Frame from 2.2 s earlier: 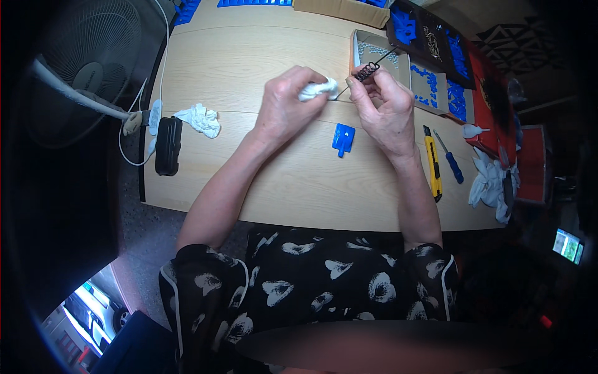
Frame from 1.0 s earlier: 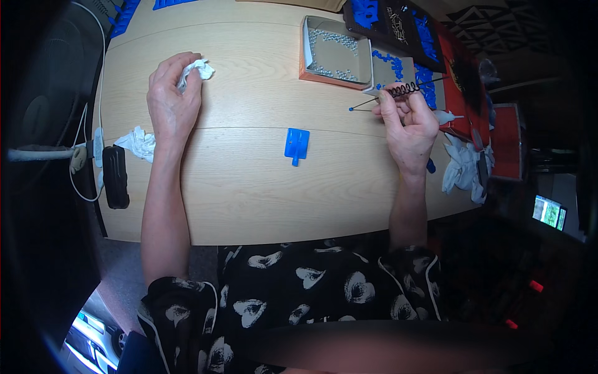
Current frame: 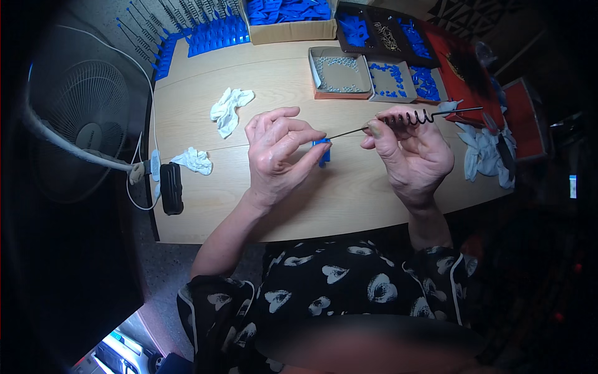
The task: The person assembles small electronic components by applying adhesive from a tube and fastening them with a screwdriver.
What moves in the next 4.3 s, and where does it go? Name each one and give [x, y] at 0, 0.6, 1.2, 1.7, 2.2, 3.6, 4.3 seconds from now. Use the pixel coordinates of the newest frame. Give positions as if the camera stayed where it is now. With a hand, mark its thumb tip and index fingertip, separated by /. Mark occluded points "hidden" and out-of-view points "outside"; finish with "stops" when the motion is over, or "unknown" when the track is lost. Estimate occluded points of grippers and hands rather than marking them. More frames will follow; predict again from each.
coiled black antenna wire with blue tip: [404, 119] [397, 120] [396, 104] [391, 82] [395, 84] [372, 116] [368, 105]
left hand: [323, 149]/[320, 135] [322, 149]/[319, 143] [320, 146]/[317, 140] [289, 124]/[284, 125] [286, 125]/[284, 126] [322, 159]/[314, 141] [362, 120]/[367, 112]
right hand: [368, 131]/[378, 116] [359, 133]/[371, 119] [367, 112]/[379, 109] [376, 89]/[388, 96] [379, 89]/[392, 97] [379, 110]/[372, 97] [363, 111]/[366, 111]

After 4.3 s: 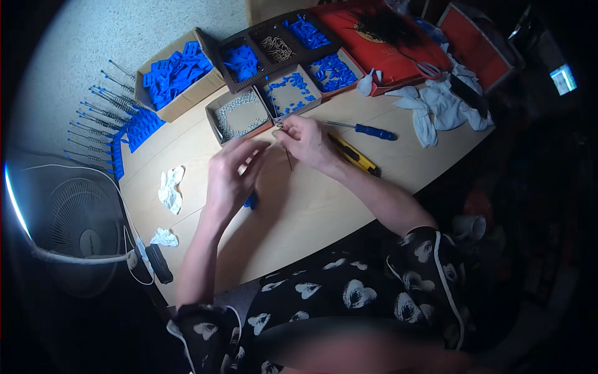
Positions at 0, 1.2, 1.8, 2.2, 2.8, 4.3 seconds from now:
coiled black antenna wire with blue tip: [280, 128] [301, 109] [280, 122] [271, 127] [265, 143] [271, 138]
small blue plastic sleeve: hidden [246, 160] [254, 171] [262, 173] [264, 167] [281, 154]
left hand: [267, 153]/[268, 142] [238, 161]/[248, 155] [247, 173]/[256, 168] [253, 171]/[265, 170] [261, 172]/[269, 169] [255, 197]/[244, 184]
right hand: [276, 137]/[283, 134] [294, 109]/[290, 109] [272, 127]/[272, 122] [264, 133]/[265, 130] [259, 145]/[262, 145] [269, 192]/[257, 174]

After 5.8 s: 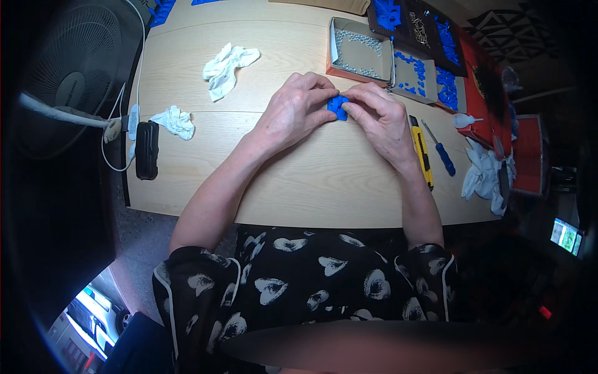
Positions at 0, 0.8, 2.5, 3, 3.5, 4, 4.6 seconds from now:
blue plastic base with stem: [337, 108] [336, 107] [310, 89] [330, 92] [337, 106] [341, 112] [342, 114]
blue-handled screwdriver: [441, 150] [441, 150] [441, 150] [441, 150] [404, 154] stops
left hand: [335, 116]/[337, 94] [334, 118]/[337, 95] [302, 89]/[306, 77] [319, 89]/[327, 81] [325, 104]/[336, 94] [329, 112]/[340, 101] [332, 116]/[343, 105]
right hand: [348, 107]/[347, 95] [370, 97]/[369, 85] [483, 358]/[512, 354] [442, 164]/[446, 150] [399, 168]/[410, 150] [398, 170]/[409, 151] [402, 166]/[412, 157]

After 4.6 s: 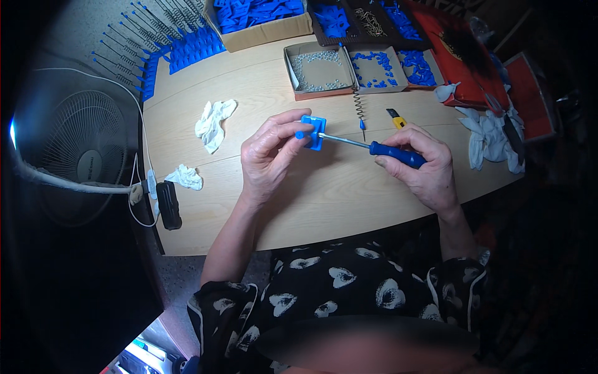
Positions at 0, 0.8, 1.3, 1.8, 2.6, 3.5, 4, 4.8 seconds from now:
blue-handled screwdriver: [377, 149] [375, 148] [373, 148] [371, 146] [369, 145] [432, 120] [425, 121] [430, 122]
left hand: [303, 138]/[308, 126] [303, 138]/[308, 126] [303, 139]/[307, 128] [301, 138]/[306, 126] [302, 137]/[306, 124] [307, 126]/[308, 118] [323, 132]/[311, 110] [324, 136]/[319, 116]
right hand: [381, 161]/[388, 149] [373, 159]/[378, 145] [372, 156]/[374, 149] [370, 153]/[374, 150] [370, 152]/[371, 145] [432, 124]/[434, 118] [417, 122]/[420, 111] [327, 123]/[326, 115]

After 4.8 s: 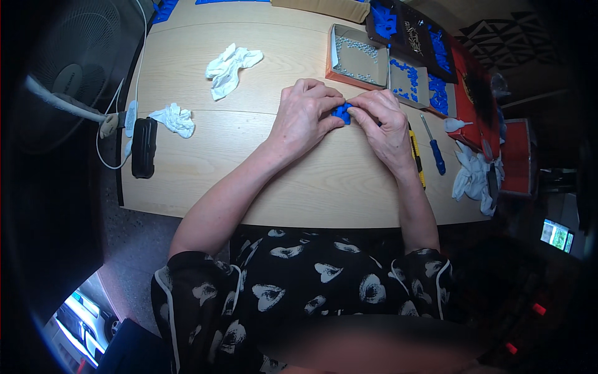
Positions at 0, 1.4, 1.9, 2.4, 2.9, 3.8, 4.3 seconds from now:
left hand: [340, 123]/[342, 101] [355, 134]/[356, 119] [353, 131]/[353, 124] [352, 133]/[351, 124] [289, 82]/[287, 76] [291, 72]/[279, 94] [294, 75]/[290, 73]
right hand: [352, 111]/[353, 103] [378, 112]/[371, 113] [379, 113]/[370, 110] [376, 115]/[366, 112] [378, 104]/[367, 108] [371, 105]/[363, 110] [371, 107]/[369, 115]

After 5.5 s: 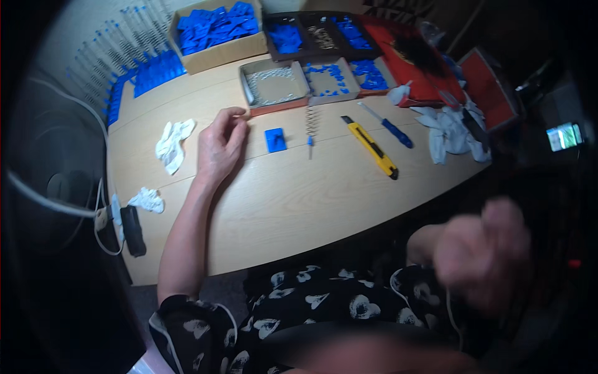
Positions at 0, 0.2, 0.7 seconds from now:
left hand: [252, 119]/[251, 109] [251, 120]/[250, 109] [264, 126]/[265, 116]
right hand: [503, 275]/[499, 245] [443, 102]/[445, 94] [406, 97]/[414, 89]

